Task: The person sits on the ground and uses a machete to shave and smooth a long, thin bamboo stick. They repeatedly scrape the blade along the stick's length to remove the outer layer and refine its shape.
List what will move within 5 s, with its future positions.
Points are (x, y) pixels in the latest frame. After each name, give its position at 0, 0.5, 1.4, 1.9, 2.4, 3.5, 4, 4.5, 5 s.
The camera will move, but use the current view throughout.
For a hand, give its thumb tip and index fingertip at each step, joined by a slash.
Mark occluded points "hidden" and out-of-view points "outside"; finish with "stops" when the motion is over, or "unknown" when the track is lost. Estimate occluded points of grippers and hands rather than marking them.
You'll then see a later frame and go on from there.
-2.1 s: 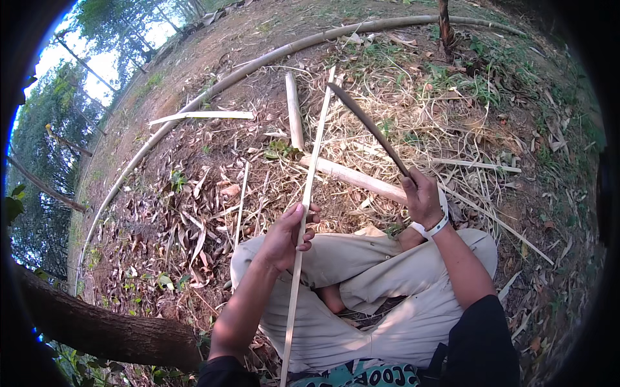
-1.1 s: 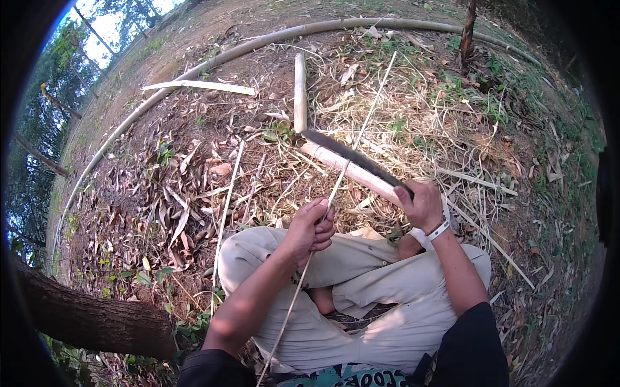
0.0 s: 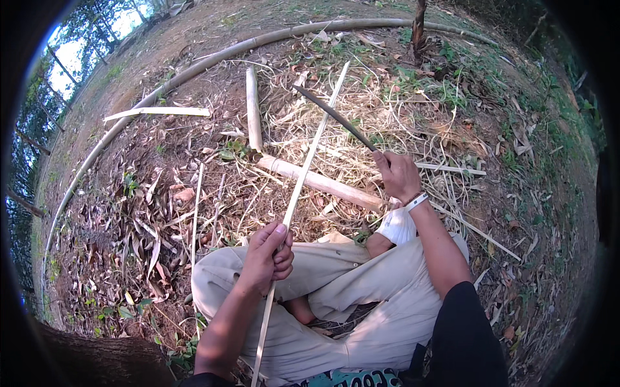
dark-bladed machete: (349, 127) (300, 186) (292, 177) (329, 143) (276, 231) (325, 157) (289, 207) (300, 194) (275, 173)
long thin bamboo strip: (290, 215) (260, 214) (292, 155) (300, 193) (297, 203) (280, 241) (280, 248) (284, 245) (275, 247)
left hand: (283, 225)/(288, 242) (237, 269)/(244, 286) (262, 203)/(270, 217) (276, 233)/(281, 246) (289, 215)/(294, 230) (274, 243)/(280, 255) (280, 197)/(291, 207) (278, 162)/(295, 168) (262, 180)/(281, 192)
right hand: (373, 154)/(383, 170) (332, 204)/(349, 203) (319, 197)/(336, 201) (345, 166)/(356, 184) (316, 243)/(338, 228) (337, 182)/(354, 190) (312, 245)/(326, 245) (286, 246)/(295, 255) (275, 230)/(285, 245)

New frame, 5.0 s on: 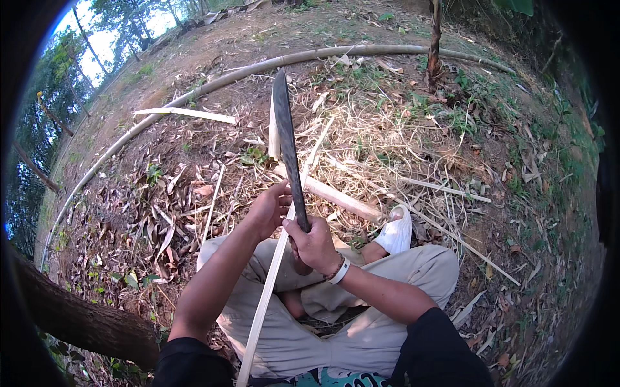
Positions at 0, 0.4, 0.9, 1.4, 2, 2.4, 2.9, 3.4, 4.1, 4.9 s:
dark-bladed machete: (294, 174) (296, 168) (274, 223) (277, 278) (337, 166) (286, 224) (284, 217) (279, 244) (303, 188) (294, 223)
long thin bamboo strip: (284, 237) (292, 238) (281, 254) (280, 263) (245, 245) (302, 199) (297, 196) (300, 197) (299, 207) (289, 219)
left hand: (282, 180)/(297, 193) (270, 276)/(289, 291) (259, 312)/(278, 323) (259, 333)/(279, 342) (208, 313)/(223, 324) (287, 238)/(295, 244) (287, 238)/(291, 248) (283, 248)/(286, 258) (273, 257)/(276, 270) (256, 294)/(258, 309)
right hand: (286, 222)/(293, 237) (296, 209)/(305, 225) (304, 249)/(321, 252) (310, 290)/(332, 284) (351, 191)/(343, 219) (317, 241)/(335, 244) (309, 228)/(330, 231) (310, 235)/(331, 237) (323, 198)/(345, 212) (319, 214)/(340, 216)

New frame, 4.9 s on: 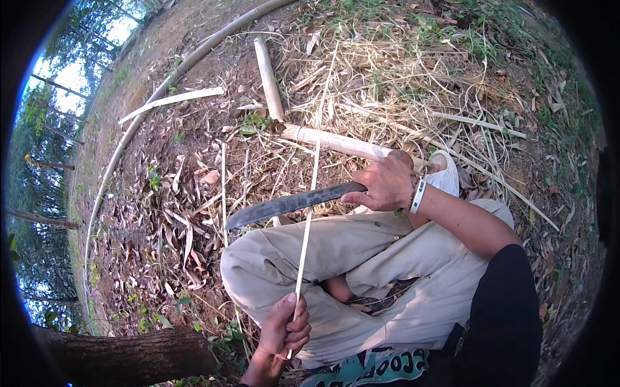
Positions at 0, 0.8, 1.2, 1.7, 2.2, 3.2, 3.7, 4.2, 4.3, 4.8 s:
dark-bladed machete: (320, 196) (363, 105) (290, 219) (318, 219) (323, 176) (337, 158) (336, 139) (360, 131) (340, 157) (359, 128)
long thin bamboo strip: (312, 198) (314, 209) (326, 163) (328, 144) (327, 160) (324, 161) (316, 176) (326, 191) (320, 190) (330, 192)
left hand: (294, 298)/(300, 315) (290, 340)/(296, 354) (316, 240)/(328, 257) (324, 219)/(330, 228) (328, 220)/(337, 233) (323, 223)/(336, 233) (308, 270)/(324, 283) (322, 307)/(330, 319) (322, 311)/(326, 323) (322, 328)/(323, 338)
right hand: (348, 181)/(372, 175) (370, 129)/(396, 143) (339, 227)/(357, 213) (350, 220)/(371, 212) (358, 190)/(378, 191) (360, 156)/(380, 160) (361, 140)/(382, 147) (365, 140)/(387, 145) (360, 153)/(383, 154) (369, 138)/(389, 139)

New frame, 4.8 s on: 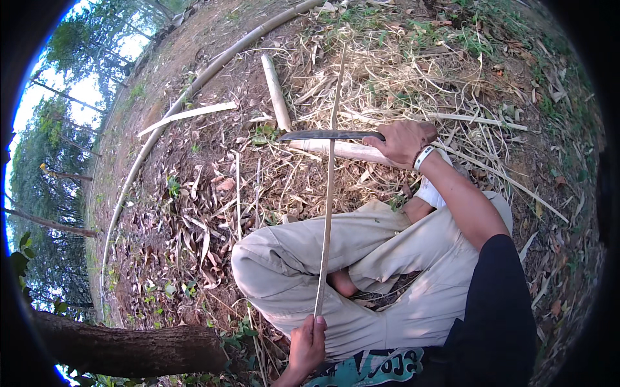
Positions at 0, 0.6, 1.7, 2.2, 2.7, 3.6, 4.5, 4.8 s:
dark-bladed machete: (354, 134) (369, 104) (311, 223) (327, 183) (335, 182) (338, 162) (336, 182) (319, 222)
long thin bamboo strip: (329, 193) (329, 199) (331, 134) (334, 152) (331, 155) (330, 157) (318, 195) (313, 206)
left hand: (323, 321)/(325, 331) (319, 350)/(314, 344) (327, 208)/(339, 218) (333, 207)/(339, 216) (330, 204)/(336, 218) (326, 210)/(334, 224) (304, 273)/(309, 292) (298, 302)/(302, 321)
right hand: (362, 142)/(383, 142) (374, 125)/(391, 131) (343, 221)/(366, 207) (353, 199)/(375, 195) (361, 186)/(382, 183) (356, 178)/(380, 180) (358, 175)/(381, 179) (343, 209)/(367, 199)

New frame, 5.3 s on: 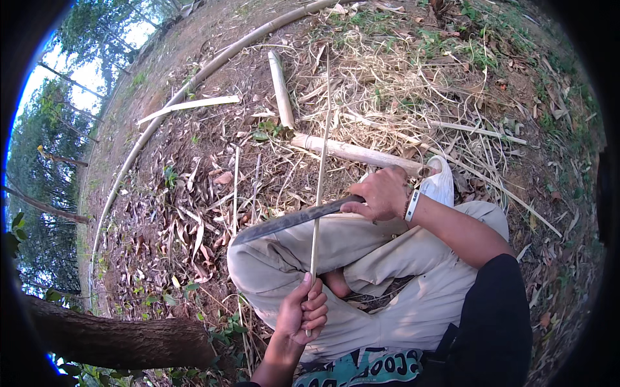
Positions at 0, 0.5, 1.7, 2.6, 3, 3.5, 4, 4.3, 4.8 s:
dark-bladed machete: (320, 211) (335, 170) (334, 158) (326, 176) (345, 144) (342, 150) (343, 171) (329, 166) (350, 145)
long thin bamboo strip: (320, 193) (321, 202) (310, 214) (303, 219) (307, 217) (299, 220) (266, 225) (230, 212) (230, 177)
left hand: (303, 275)/(308, 295) (307, 287)/(312, 308) (295, 315)/(299, 336) (286, 330)/(289, 347) (278, 338)/(281, 353) (266, 350)/(274, 367) (185, 372)/(178, 365) (107, 355)/(104, 345) (88, 304)/(75, 282)
right hand: (344, 201)/(369, 197) (349, 184)/(372, 184) (346, 174)/(368, 177) (350, 167)/(374, 170) (358, 153)/(381, 158) (355, 156)/(380, 158) (366, 182)/(392, 187) (362, 180)/(386, 192) (365, 169)/(380, 180)

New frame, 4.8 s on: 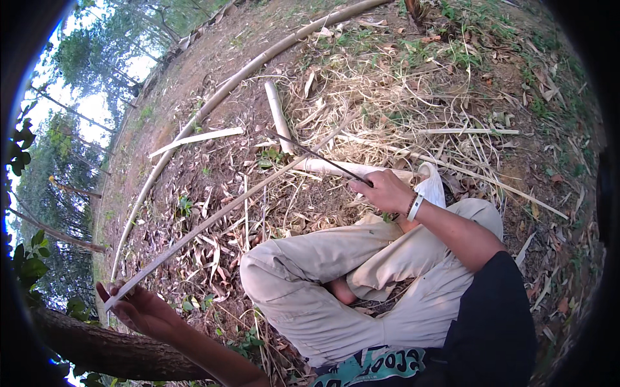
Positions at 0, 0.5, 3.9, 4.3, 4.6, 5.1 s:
dark-bladed machete: (337, 165) (285, 189) (298, 211) (299, 199) (293, 208) (304, 205)
long thin bamboo strip: (235, 203) hidden hidden hidden (158, 206) (164, 225)
right hand: (352, 185)/(369, 193) (330, 215)/(345, 221) (324, 229)/(329, 223) (321, 213)/(324, 206) (317, 223)/(320, 220) (340, 213)/(348, 213)

